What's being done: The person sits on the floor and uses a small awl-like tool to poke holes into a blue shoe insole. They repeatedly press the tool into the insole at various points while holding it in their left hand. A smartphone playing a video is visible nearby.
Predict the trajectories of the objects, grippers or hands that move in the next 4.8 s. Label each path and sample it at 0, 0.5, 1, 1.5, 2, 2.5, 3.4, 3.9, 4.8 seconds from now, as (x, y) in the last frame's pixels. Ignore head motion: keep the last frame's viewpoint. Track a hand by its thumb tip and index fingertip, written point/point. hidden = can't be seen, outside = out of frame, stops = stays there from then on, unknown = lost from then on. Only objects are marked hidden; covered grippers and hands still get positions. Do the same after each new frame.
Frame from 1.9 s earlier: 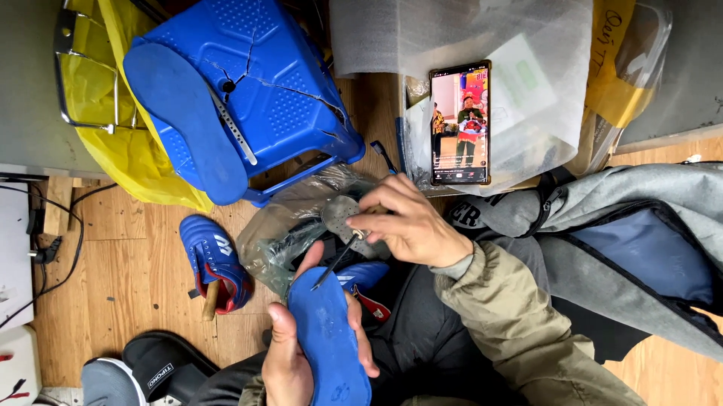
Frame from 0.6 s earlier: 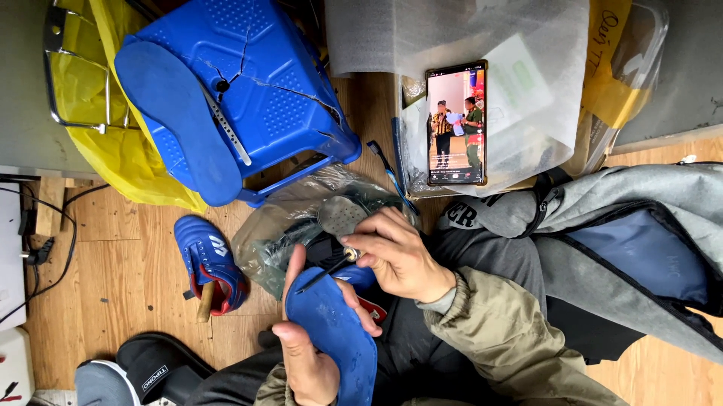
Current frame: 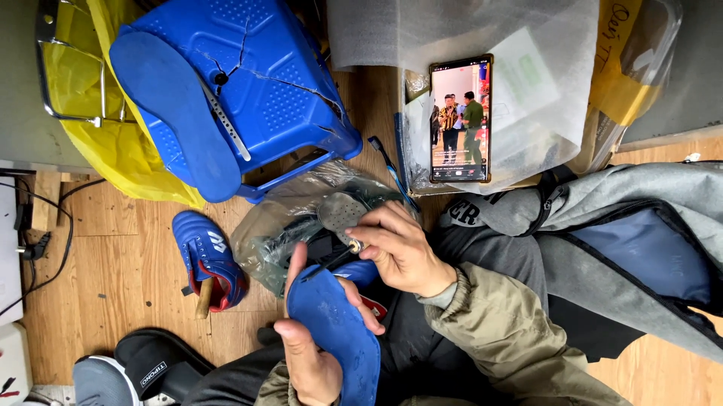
blue shoe insole: (342, 336) (346, 337) (343, 336) (345, 332) (345, 332) (346, 331) (344, 340) (371, 397) outside
awl with wooden handle: (354, 247) (356, 240) (354, 237) (349, 238) (348, 238) (349, 238) (354, 239) (414, 316) (451, 345)
left hand: (277, 326)/(297, 247) (280, 330)/(297, 248) (283, 324)/(300, 245) (284, 315)/(303, 242) (287, 313)/(305, 243) (289, 312)/(307, 242) (283, 319)/(307, 248) (307, 351)/(358, 282) (345, 375)/(403, 314)
right hand: (359, 248)/(347, 235) (360, 241)/(350, 229) (357, 241)/(347, 227) (351, 245)/(342, 228) (351, 244)/(341, 229) (351, 242)/(341, 228) (355, 242)/(347, 229) (417, 321)/(414, 301) (452, 353)/(449, 332)

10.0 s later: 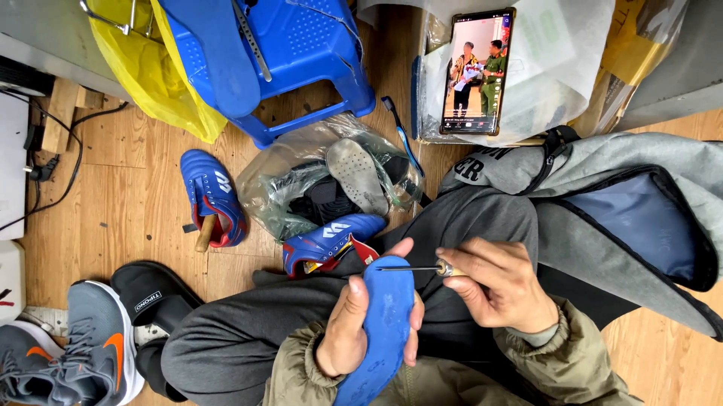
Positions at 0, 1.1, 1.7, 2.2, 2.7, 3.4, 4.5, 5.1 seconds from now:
blue shoe insole: (385, 330) (380, 299) (378, 303) (380, 305) (375, 307) (385, 307) (376, 306) (377, 307)
awl with wooden handle: (443, 267) (430, 248) (431, 253) (436, 250) (447, 247) (436, 254) (450, 246) (455, 244)
left hand: (352, 279)/(404, 242) (346, 252)/(402, 223) (341, 258)/(403, 228) (341, 261)/(401, 227) (333, 266)/(397, 230) (349, 266)/(406, 232) (339, 268)/(395, 227) (335, 272)/(394, 229)
right hand: (443, 275)/(440, 255) (429, 254)/(426, 235) (431, 260)/(427, 239) (436, 256)/(430, 238) (446, 256)/(443, 236) (435, 261)/(430, 241) (451, 254)/(449, 234) (454, 251)/(451, 231)

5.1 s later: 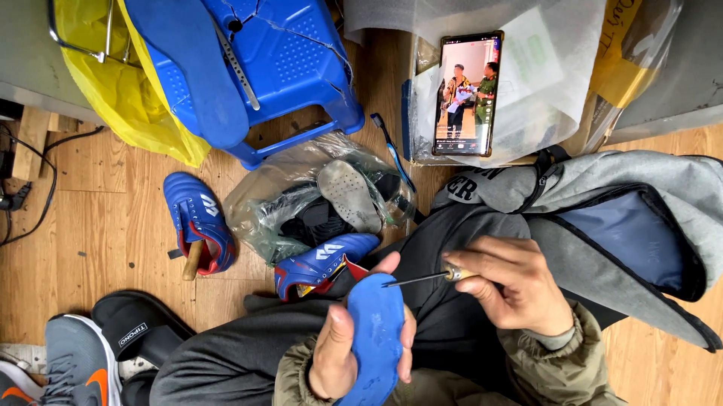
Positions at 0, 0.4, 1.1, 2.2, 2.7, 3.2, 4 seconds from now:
awl with wooden handle: (452, 273) (441, 278) (436, 284) (448, 278) (433, 286) (437, 279) (440, 281)
left hand: (332, 308)/(390, 257) (347, 303)/(399, 255) (353, 312)/(404, 259) (336, 319)/(392, 260) (350, 315)/(401, 261) (341, 312)/(391, 257) (340, 321)/(393, 262)
right hand: (452, 281)/(448, 259) (442, 284)/(436, 263) (434, 293)/(430, 268) (448, 289)/(443, 263) (436, 294)/(431, 271) (438, 287)/(431, 266) (441, 290)/(434, 267)

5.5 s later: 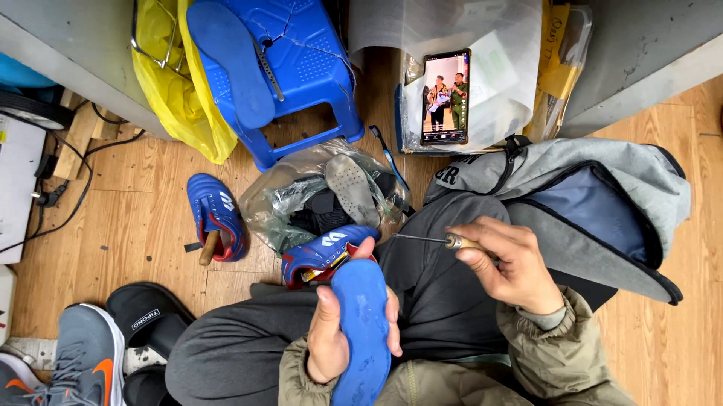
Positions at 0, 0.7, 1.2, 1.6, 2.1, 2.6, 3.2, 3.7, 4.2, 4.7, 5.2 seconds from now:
blue shoe insole: (364, 333) (339, 254) (323, 207) (314, 194) (315, 196) (317, 197) (320, 197) (326, 193) (326, 192) (330, 190) (324, 193)
awl with wooden handle: (452, 241) (410, 229) (343, 218) (335, 224) (326, 220) (333, 226) (335, 229) (336, 223) (337, 221) (336, 217) (332, 209)
left hand: (318, 290)/(365, 240) (269, 221)/(328, 187) (271, 186)/(310, 152) (258, 183)/(292, 144) (273, 185)/(300, 151) (263, 189)/(299, 155) (268, 189)/(303, 156) (277, 185)/(313, 156) (273, 185)/(307, 154) (280, 181)/(313, 152) (301, 178)/(306, 154)
right hand: (456, 251)/(450, 233) (413, 243)/(407, 218) (347, 228)/(347, 216) (340, 235)/(340, 221) (329, 229)/(332, 214) (337, 236)/(339, 223) (339, 239)/(340, 225) (339, 233)/(342, 216) (340, 233)/(342, 214) (340, 228)/(343, 212) (352, 202)/(351, 198)

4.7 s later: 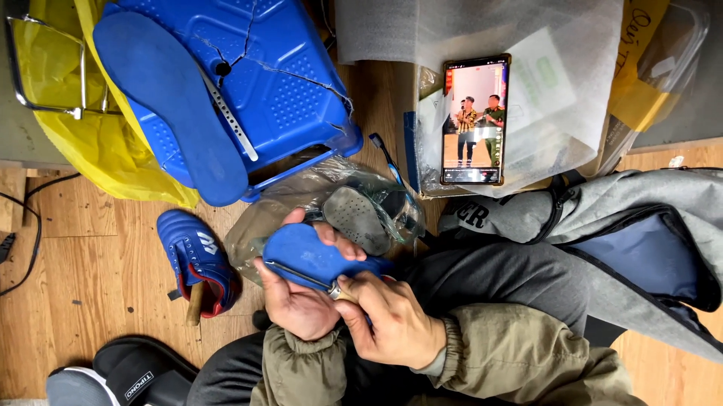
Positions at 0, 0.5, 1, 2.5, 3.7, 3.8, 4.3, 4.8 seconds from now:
blue shoe insole: (324, 263) (316, 266) (322, 271) (326, 271) (329, 271) (329, 271) (328, 263) (310, 243)
awl with wooden handle: (334, 291) (329, 291) (325, 288) (328, 288) (331, 288) (330, 288) (340, 286) (315, 267)
left hand: (257, 262)/(297, 212) (284, 255)/(289, 211) (277, 255)/(285, 211) (282, 252)/(289, 209) (286, 250)/(295, 209) (286, 250)/(293, 207) (299, 253)/(301, 211) (301, 240)/(305, 201)
right hand: (341, 304)/(342, 284) (354, 281)/(351, 271) (515, 140)/(496, 112) (500, 123)/(490, 129) (556, 95)/(537, 74) (557, 95)/(536, 75) (347, 286)/(352, 265) (330, 275)/(330, 265)

